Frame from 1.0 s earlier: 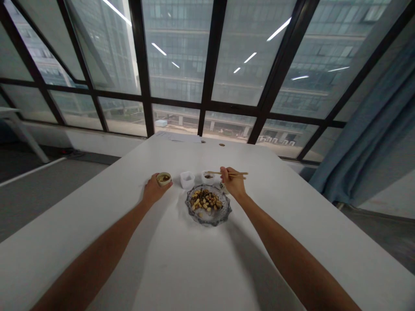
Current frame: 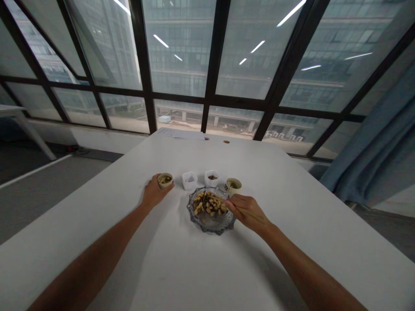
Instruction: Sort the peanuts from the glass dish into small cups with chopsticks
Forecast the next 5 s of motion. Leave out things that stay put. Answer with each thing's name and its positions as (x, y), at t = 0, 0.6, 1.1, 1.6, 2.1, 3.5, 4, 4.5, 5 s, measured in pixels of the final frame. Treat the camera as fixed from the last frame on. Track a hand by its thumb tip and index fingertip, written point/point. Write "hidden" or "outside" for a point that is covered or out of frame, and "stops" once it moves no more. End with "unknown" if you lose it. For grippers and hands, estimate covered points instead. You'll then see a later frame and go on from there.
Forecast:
pair of wooden chopsticks: (240, 209) (249, 208) (264, 218) (256, 221) (232, 193) (241, 198) (246, 199) (242, 198) (242, 197)
left hand: (171, 185)/(162, 175) (171, 186)/(162, 175) (172, 187)/(162, 175) (174, 191)/(165, 176) (179, 193)/(171, 177) stops
right hand: (225, 202)/(229, 213) (249, 197)/(244, 206) (254, 201)/(244, 209) (249, 207)/(239, 214) (228, 182)/(222, 191) (234, 186)/(230, 197) (233, 189)/(230, 200) (224, 190)/(226, 202) (244, 184)/(239, 195)

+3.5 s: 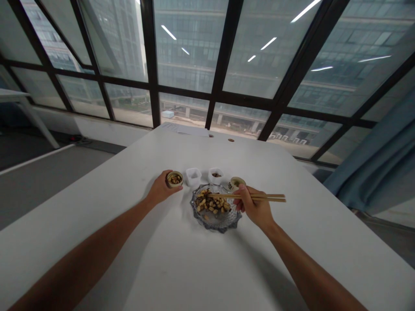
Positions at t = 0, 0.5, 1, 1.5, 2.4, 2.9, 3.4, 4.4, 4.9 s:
pair of wooden chopsticks: (246, 197) (252, 199) (247, 197) (247, 196) (255, 198) (260, 198) (264, 195) (245, 210) (253, 199)
left hand: (182, 187)/(173, 173) (181, 186)/(173, 173) (181, 187)/(173, 173) (181, 187)/(172, 173) (182, 181)/(175, 163) (187, 180)/(194, 165) (215, 179)/(214, 164) (188, 179)/(188, 174) (178, 177)/(171, 164)
right hand: (239, 185)/(234, 196) (238, 187)/(234, 199) (230, 188)/(230, 201) (250, 183)/(243, 194) (260, 186)/(246, 193) (265, 187)/(250, 193) (274, 186)/(256, 190) (231, 205)/(233, 215) (238, 192)/(238, 200)

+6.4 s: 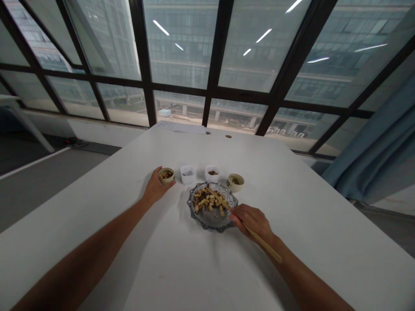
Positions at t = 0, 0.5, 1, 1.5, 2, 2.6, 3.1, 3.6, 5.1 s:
pair of wooden chopsticks: (250, 231) (242, 203) (249, 221) (259, 195) (236, 180) (251, 201) (249, 195) (257, 196) (240, 211)
left hand: (174, 181)/(162, 168) (177, 185)/(169, 169) (174, 179)/(162, 166) (212, 175)/(209, 161) (209, 178)/(210, 161) (193, 172)/(192, 163) (171, 177)/(161, 164) (173, 178)/(164, 168) (173, 178)/(165, 168)
right hand: (230, 217)/(229, 217) (245, 191)/(237, 201) (234, 210)/(229, 210) (257, 184)/(247, 189) (228, 175)/(227, 180) (237, 190)/(240, 206) (236, 186)/(237, 199) (239, 188)/(237, 201) (224, 204)/(228, 211)

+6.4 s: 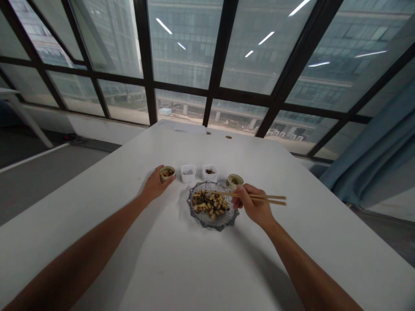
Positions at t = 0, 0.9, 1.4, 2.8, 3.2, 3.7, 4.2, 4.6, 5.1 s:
pair of wooden chopsticks: (249, 196) (248, 199) (251, 198) (247, 187) (250, 187) (221, 177) (238, 206) (252, 196) (249, 203)
small round green cup: (167, 174) (171, 175) (177, 177) (171, 175) (165, 172) (165, 172) (169, 174) stops
left hand: (173, 177)/(165, 167) (177, 180)/(169, 167) (182, 186)/(177, 169) (181, 178)/(173, 161) (190, 179)/(197, 165) (192, 180)/(196, 164) (187, 179)/(184, 162) (179, 181)/(168, 164) (179, 181)/(169, 167)
right hand: (237, 185)/(235, 197) (238, 189)/(234, 198) (241, 187)/(236, 196) (251, 176)/(243, 186) (253, 176)/(245, 185) (212, 172)/(212, 178) (227, 200)/(231, 214) (236, 188)/(233, 198) (236, 192)/(233, 204)

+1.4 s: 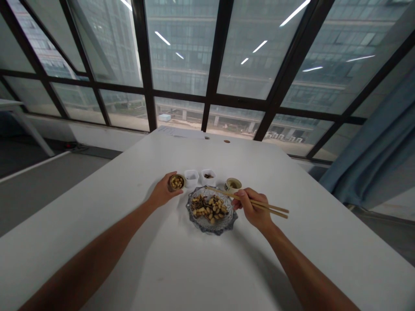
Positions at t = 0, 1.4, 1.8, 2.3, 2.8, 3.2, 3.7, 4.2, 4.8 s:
pair of wooden chopsticks: (249, 201) (245, 191) (248, 191) (220, 182) (237, 210) (250, 200) (247, 207) (236, 212) (245, 202)
small round green cup: (176, 182) (171, 180) (165, 178) (165, 178) (169, 180) stops
left hand: (182, 191)/(176, 174) (181, 183)/(173, 166) (190, 184)/(196, 170) (191, 185)/(195, 169) (187, 184)/(183, 168) (179, 186)/(168, 170) (178, 186)/(169, 172) stops
right hand: (239, 190)/(235, 200) (248, 180)/(242, 190) (250, 180)/(243, 189) (211, 177)/(210, 183) (226, 204)/(230, 218) (234, 192)/(232, 202) (235, 196)/(232, 208) (224, 206)/(222, 217) (246, 189)/(241, 199)

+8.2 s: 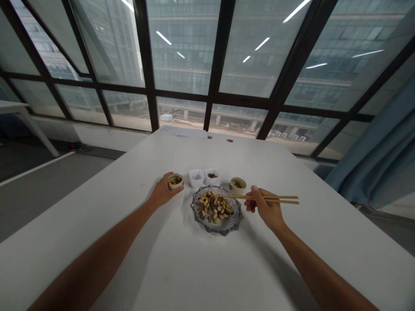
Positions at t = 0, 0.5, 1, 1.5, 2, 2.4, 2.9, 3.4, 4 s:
pair of wooden chopsticks: (261, 198) (257, 207) (262, 225) (259, 221) (253, 235) (253, 235) (214, 203) (261, 210) (253, 218)
left hand: (182, 187)/(175, 173) (182, 187)/(173, 174) (181, 188)/(173, 173) (181, 188)/(173, 173) (183, 193)/(177, 175) (182, 193)/(177, 175) (187, 196)/(182, 178) stops
right hand: (251, 188)/(247, 197) (260, 194)/(253, 204) (248, 211)/(243, 218) (252, 210)/(243, 215) (239, 229)/(234, 223) (239, 230)/(233, 224) (202, 202)/(200, 203) (241, 201)/(244, 215) (234, 211)/(241, 224)

